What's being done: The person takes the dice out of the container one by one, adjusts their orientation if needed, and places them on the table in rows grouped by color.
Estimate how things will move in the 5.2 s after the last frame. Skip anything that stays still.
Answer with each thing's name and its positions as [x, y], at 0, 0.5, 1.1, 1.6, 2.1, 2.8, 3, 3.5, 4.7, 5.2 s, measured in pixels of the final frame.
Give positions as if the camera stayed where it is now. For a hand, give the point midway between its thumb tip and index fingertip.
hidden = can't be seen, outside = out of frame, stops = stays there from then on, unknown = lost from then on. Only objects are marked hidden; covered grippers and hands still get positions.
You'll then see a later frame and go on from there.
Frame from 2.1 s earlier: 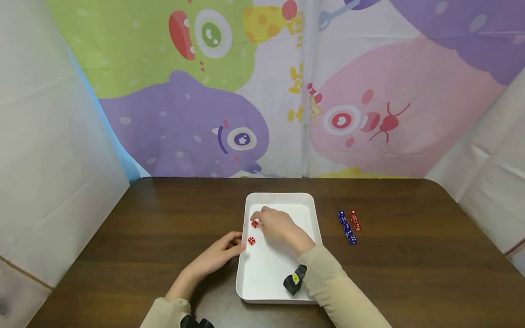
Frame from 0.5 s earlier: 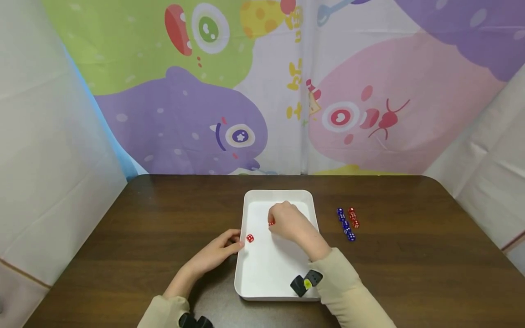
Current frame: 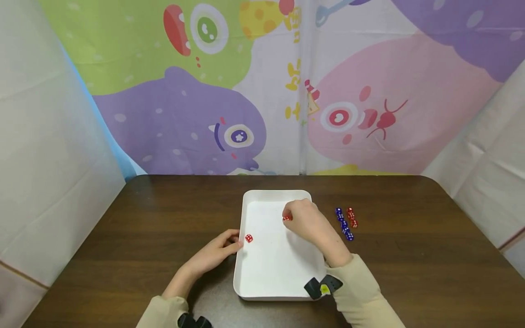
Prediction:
red die with white pips: [286, 218] [306, 217] [334, 215] [349, 214] [357, 220] [355, 227] [355, 227] hidden [356, 230] [356, 230]
right hand: [282, 217] [299, 215] [326, 213] [341, 212] [348, 221] [348, 225] [348, 226] [348, 222] [287, 203] [264, 216]

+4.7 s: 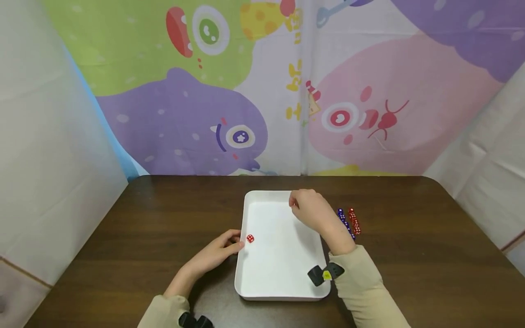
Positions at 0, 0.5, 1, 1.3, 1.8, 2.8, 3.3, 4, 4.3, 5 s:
red die with white pips: [250, 238] [250, 238] [250, 238] [250, 239] [252, 237] [268, 223] [281, 215] [312, 211] [324, 214] [348, 222]
right hand: [288, 204] [266, 217] [250, 227] [247, 231] [252, 237] [265, 224] [275, 214] [306, 211] [318, 213] [341, 220]

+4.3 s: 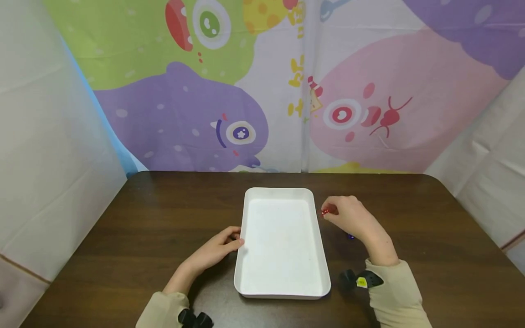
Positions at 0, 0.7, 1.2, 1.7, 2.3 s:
red die with white pips: [325, 211] [349, 220] [362, 226] [360, 232] [360, 233]
right hand: [319, 211] [342, 218] [354, 226] stops

